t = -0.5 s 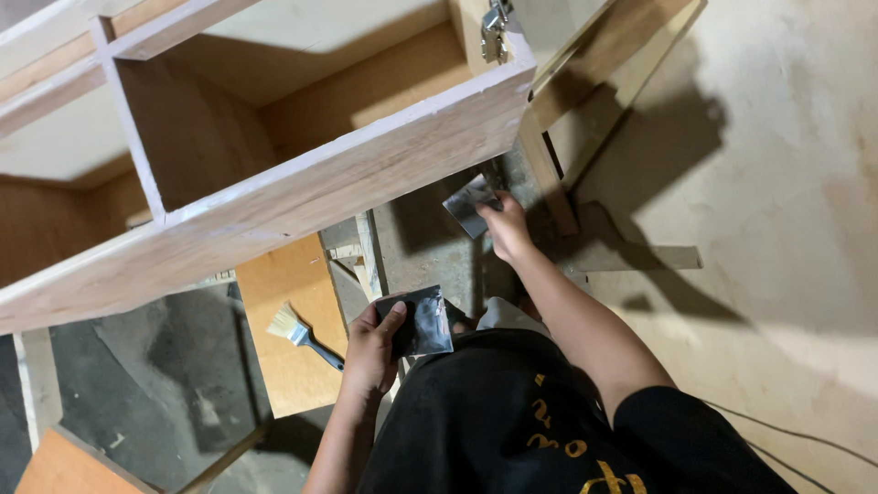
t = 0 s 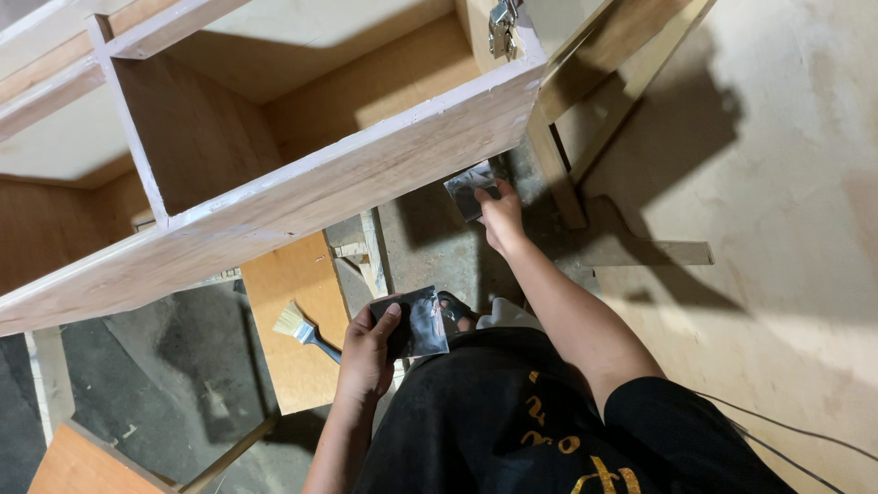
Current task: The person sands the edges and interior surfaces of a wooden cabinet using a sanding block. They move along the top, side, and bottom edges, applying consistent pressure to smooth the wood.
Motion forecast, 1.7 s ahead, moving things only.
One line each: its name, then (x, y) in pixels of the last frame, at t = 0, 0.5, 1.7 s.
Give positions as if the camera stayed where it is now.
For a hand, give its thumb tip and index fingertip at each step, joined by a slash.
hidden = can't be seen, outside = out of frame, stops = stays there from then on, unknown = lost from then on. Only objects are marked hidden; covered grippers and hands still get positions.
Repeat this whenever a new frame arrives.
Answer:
wide metal putty scraper with filler: (410, 324) (409, 324) (436, 287)
small metal putty scraper: (472, 191) (465, 185) (521, 242)
left hand: (399, 304)/(401, 299) (399, 305)/(399, 302) (426, 267)/(427, 265)
right hand: (473, 186)/(479, 178) (464, 180)/(479, 176) (520, 245)/(524, 231)

